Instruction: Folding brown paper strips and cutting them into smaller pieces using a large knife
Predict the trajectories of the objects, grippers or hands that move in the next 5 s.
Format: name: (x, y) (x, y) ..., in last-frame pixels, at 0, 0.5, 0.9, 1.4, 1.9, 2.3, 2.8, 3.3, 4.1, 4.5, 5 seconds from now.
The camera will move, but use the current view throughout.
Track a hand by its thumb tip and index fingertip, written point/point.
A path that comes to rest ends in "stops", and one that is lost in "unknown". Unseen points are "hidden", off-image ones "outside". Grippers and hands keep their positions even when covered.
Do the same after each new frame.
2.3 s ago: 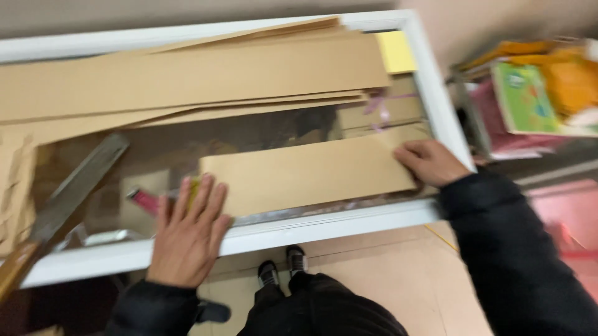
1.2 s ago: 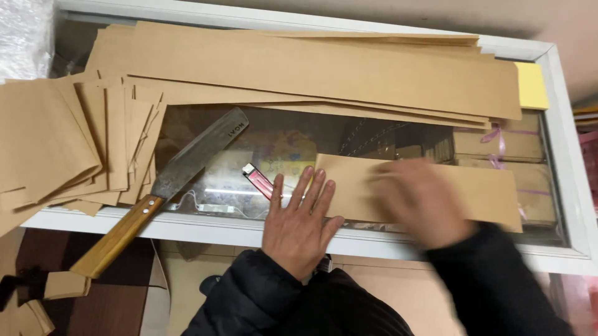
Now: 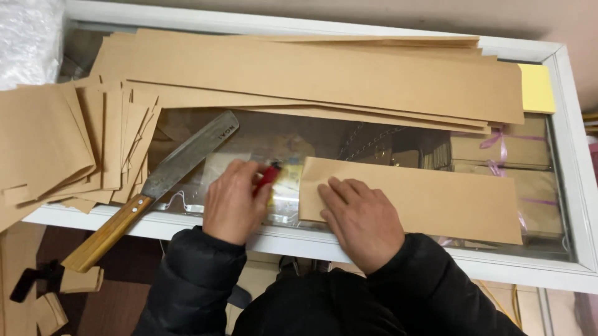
red lighter: (267, 178) (296, 180) (301, 150) (300, 174) (293, 215) (293, 198) (301, 148) (278, 208) (254, 199) stops
brown paper strip: (411, 201) (411, 201) (411, 201) (411, 201) (411, 201) (411, 201) (411, 201) (411, 201) (401, 208) (403, 211) (392, 233)
left hand: (271, 190)/(266, 174) (295, 189)/(300, 173) (300, 162)/(301, 147) (298, 186)/(299, 170) (291, 224)/(295, 208) (289, 209)/(294, 191) (301, 159)/(301, 144) (276, 224)/(277, 190) (305, 221)/(299, 190) (325, 238)/(311, 212) (321, 227)/(305, 200)
right hand: (322, 214)/(319, 188) (313, 212)/(312, 190) (315, 211)/(312, 191) (317, 212)/(313, 194) (317, 209)/(316, 193) (317, 211)/(313, 192) (319, 213)/(312, 193) (339, 202)/(339, 174) (347, 208)/(364, 165) (350, 219)/(362, 179) (343, 272)/(366, 221)

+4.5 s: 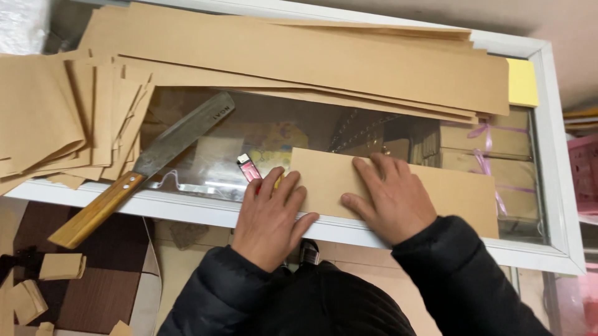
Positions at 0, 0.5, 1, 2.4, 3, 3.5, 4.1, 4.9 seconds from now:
large knife with wooden handle: (148, 164) (148, 164) (148, 164) (148, 164) (180, 171) (204, 180) stops
brown paper strip: (394, 192) (384, 212) (385, 228) (371, 198) (389, 200) (394, 193) stops
left hand: (318, 215)/(305, 191) (315, 205)/(300, 179) (312, 215)/(300, 194) (164, 177)/(137, 154) (178, 200)/(161, 155) (202, 201)/(187, 170) stops
right hand: (343, 199)/(355, 161) (334, 248)/(359, 200) (334, 250)/(358, 208) (376, 203)/(369, 217) (394, 191)/(378, 205) stops

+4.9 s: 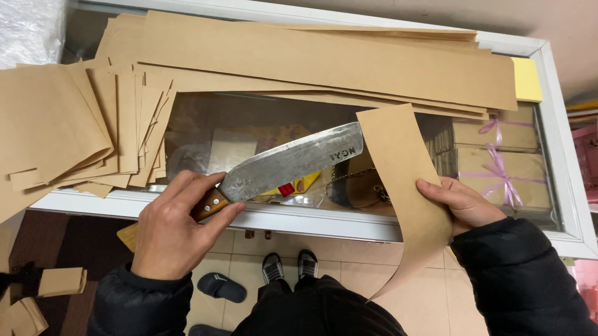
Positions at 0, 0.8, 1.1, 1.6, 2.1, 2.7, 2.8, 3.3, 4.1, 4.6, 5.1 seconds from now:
large knife with wooden handle: (238, 185) (239, 188) (240, 189) (258, 191) (301, 182) (288, 192) (275, 193) (282, 196) (251, 199) (283, 196) (262, 198)
brown paper strip: (411, 190) (412, 192) (413, 192) (394, 190) (372, 205) (372, 204) (376, 203) (375, 203) (385, 210) (364, 220) (370, 221)
left hand: (240, 206)/(222, 175) (242, 210)/(224, 179) (243, 211)/(225, 180) (264, 214)/(245, 181) (300, 200)/(283, 172) (290, 212)/(271, 182) (278, 213)/(258, 183) (283, 216)/(265, 186) (253, 223)/(234, 189) (286, 216)/(267, 185) (267, 220)/(248, 184)
right hand: (419, 185)/(403, 199) (421, 186)/(405, 202) (422, 186)/(406, 200) (407, 192)/(396, 198) (382, 211)/(370, 214) (386, 213)/(376, 220) (390, 211)/(381, 216) (389, 212)/(379, 217) (397, 218)/(387, 224) (379, 230)/(368, 232) (386, 228)/(376, 232)

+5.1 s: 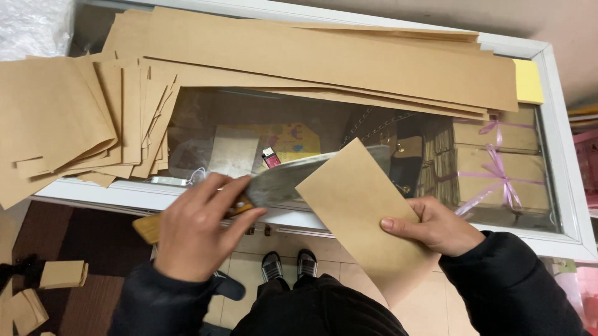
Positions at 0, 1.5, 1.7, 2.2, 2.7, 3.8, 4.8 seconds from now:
large knife with wooden handle: (262, 190) (180, 142) stops
brown paper strip: (369, 218) (380, 163) (380, 158) (389, 139) (296, 132) (334, 166) (339, 165)
left hand: (266, 213)/(248, 178) (191, 154)/(164, 143) (243, 163)/(234, 138) (298, 154)/(283, 135) (245, 124)/(246, 133) (343, 191)/(358, 157) (309, 172)/(303, 136)
right hand: (384, 225)/(374, 230) (375, 146)/(394, 150) (379, 135)/(369, 116) (393, 112)/(382, 107) (388, 162)/(394, 158) (383, 146)/(383, 166) (376, 158)/(390, 169)

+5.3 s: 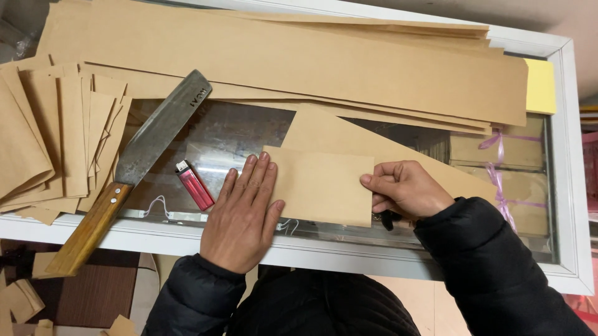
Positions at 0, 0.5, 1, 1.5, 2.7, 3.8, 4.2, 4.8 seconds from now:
red lighter: (194, 185) (194, 185) (194, 185) (194, 185) (251, 162) (245, 210) (234, 205) (247, 133)
left hand: (281, 203)/(274, 163) (280, 202)/(274, 163) (285, 204)/(274, 167) (261, 199)/(243, 158) (252, 173)/(252, 154) (242, 220)/(252, 200) (237, 220)/(244, 197) (252, 146)/(250, 129)
right hand: (361, 177)/(375, 191) (360, 176)/(376, 190) (305, 188)/(306, 168) (288, 193)/(291, 169) (263, 218)/(263, 178) (270, 215)/(273, 174) stops

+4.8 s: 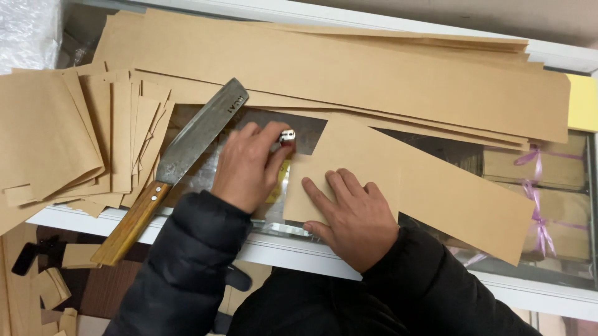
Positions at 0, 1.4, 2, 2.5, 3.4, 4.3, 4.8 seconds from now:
large knife with wooden handle: (172, 169) (172, 169) (172, 169) (172, 169) (172, 169) (138, 206) (168, 222)
red lighter: (287, 141) (219, 233) stops
brown paper strip: (341, 190) (346, 198) (445, 310) outside (278, 217) (354, 200) (368, 194)
left hand: (289, 153)/(289, 137) (274, 249)/(268, 221) (390, 267)/(387, 251) (385, 298)/(388, 290) (165, 225)/(137, 194) (138, 241)/(117, 217) (157, 250)/(141, 222)
right hand: (303, 226)/(303, 181) (369, 191)/(372, 168) outside outside (287, 238)/(289, 237) (362, 210)/(351, 211) (376, 203)/(361, 198)

